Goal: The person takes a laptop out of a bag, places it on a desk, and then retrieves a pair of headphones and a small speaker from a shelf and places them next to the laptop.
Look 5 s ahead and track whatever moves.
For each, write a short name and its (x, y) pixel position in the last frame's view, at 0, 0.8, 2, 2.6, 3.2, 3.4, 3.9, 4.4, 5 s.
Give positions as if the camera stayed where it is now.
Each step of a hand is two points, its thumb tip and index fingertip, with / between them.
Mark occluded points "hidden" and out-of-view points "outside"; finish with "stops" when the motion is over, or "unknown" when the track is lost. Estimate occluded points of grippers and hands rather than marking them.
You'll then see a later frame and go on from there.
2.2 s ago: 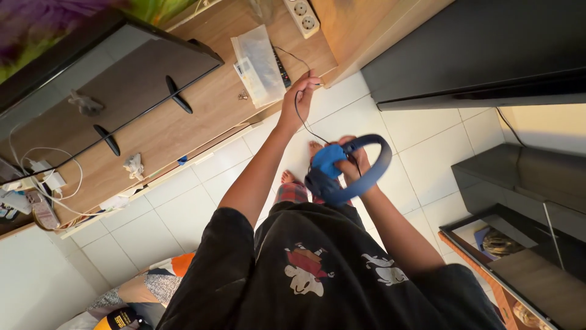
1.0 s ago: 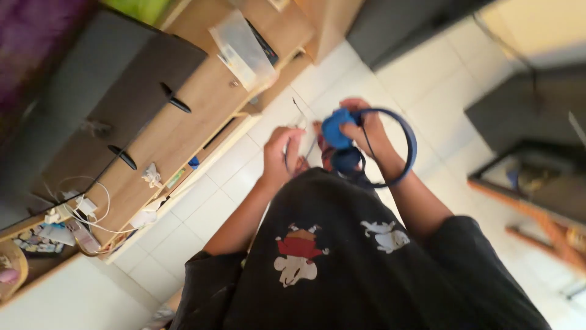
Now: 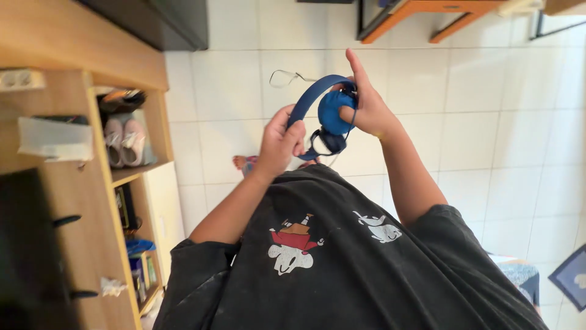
blue wired headphones: (323, 116) (520, 100) outside outside outside outside outside outside outside
left hand: (301, 123)/(305, 111) (532, 76)/(536, 66) outside outside outside outside outside outside outside
right hand: (345, 111)/(349, 52) (494, 138)/(509, 86) outside outside outside outside outside outside outside

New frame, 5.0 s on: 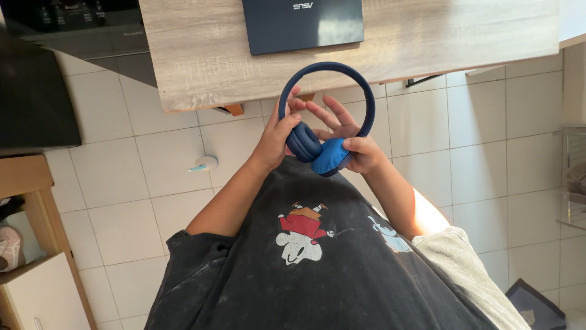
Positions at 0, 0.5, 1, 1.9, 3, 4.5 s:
blue wired headphones: (327, 117) (318, 71) outside outside outside (372, 63)
left hand: (295, 116)/(297, 87) (284, 72)/(296, 40) (297, 103)/(310, 102) (341, 76)/(340, 80) (360, 61)/(362, 58) (395, 30)/(399, 38)
right hand: (347, 145)/(325, 95) (336, 109)/(298, 77) (339, 20)/outside (416, 1)/outside (400, 13)/outside (407, 39)/(375, 50)

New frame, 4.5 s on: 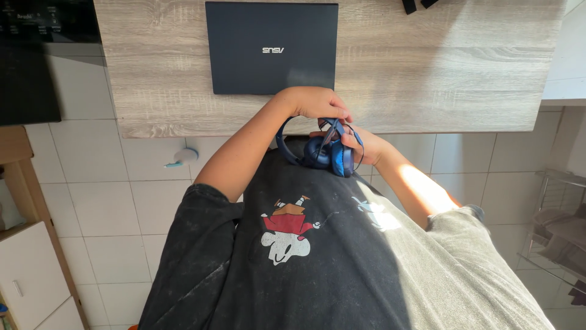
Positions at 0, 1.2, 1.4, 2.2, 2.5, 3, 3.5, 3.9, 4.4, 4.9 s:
blue wired headphones: (318, 144) (333, 123) (355, 96) (364, 78) stops
left hand: (346, 114)/(352, 118) (352, 78)/(341, 90) (305, 67)/(301, 71) (317, 102)/(318, 86) (357, 103)/(357, 75) (368, 109)/(369, 84) (360, 116)/(360, 81) (358, 113)/(357, 79) (357, 113)/(358, 78) (353, 114)/(349, 77)
right hand: (348, 138)/(324, 130) (355, 116)/(347, 101) (374, 94)/(372, 80) (378, 69)/(385, 64) (384, 78)/(400, 70) (377, 101)/(391, 78) (376, 95)/(398, 71) (369, 106)/(396, 75) (363, 107)/(387, 81) (379, 95)/(403, 80)

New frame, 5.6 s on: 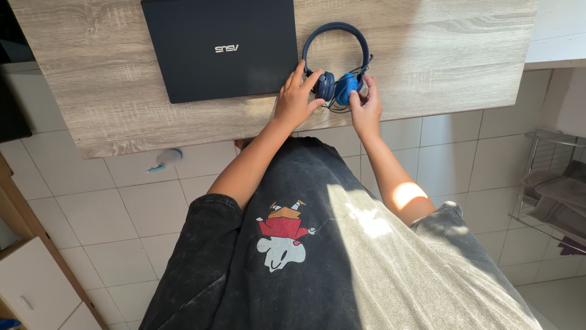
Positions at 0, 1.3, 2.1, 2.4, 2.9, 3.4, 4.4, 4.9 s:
left hand: (324, 103)/(321, 70) (278, 144)/(273, 129) (171, 291)/(161, 285) outside outside outside outside outside
right hand: (355, 91)/(369, 73) (282, 131)/(280, 124) (159, 277)/(160, 274) (156, 314)/(158, 312) outside outside outside outside

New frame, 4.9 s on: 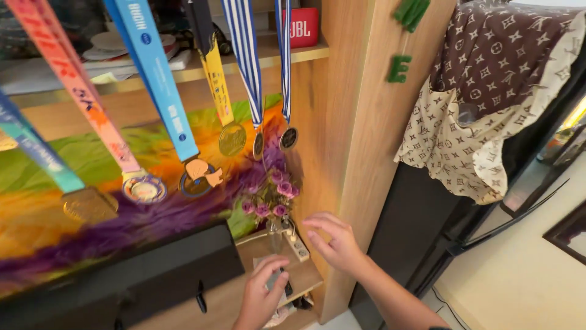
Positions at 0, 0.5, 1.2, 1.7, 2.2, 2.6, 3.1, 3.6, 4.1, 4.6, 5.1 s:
small red JBL speaker: (299, 27) (299, 27) (293, 30) (292, 31) (314, 123) (319, 234) outside outside outside hidden hidden
left hand: (286, 275)/(286, 265) (279, 197)/(280, 189) (283, 160)/(283, 148) (273, 186)/(276, 179) (276, 217)/(277, 208) (294, 260)/(296, 248) outside outside outside unknown
right hand: (309, 234)/(306, 225) (297, 125)/(297, 112) (293, 41)/(307, 3) (295, 48)/(304, 22) (315, 131)/(333, 119) (323, 245)/(333, 228) outside outside outside unknown

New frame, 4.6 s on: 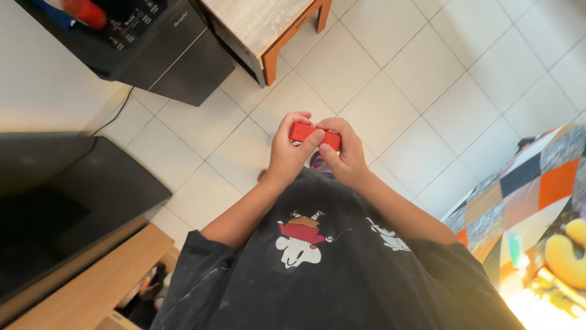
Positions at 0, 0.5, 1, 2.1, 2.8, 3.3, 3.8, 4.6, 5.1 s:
small red JBL speaker: (316, 138) (393, 63) outside outside outside outside outside outside outside
left hand: (320, 136)/(309, 124) (379, 39)/(388, 38) outside outside outside outside outside outside outside
right hand: (323, 145)/(323, 127) (401, 48)/(390, 47) outside outside outside outside outside outside outside

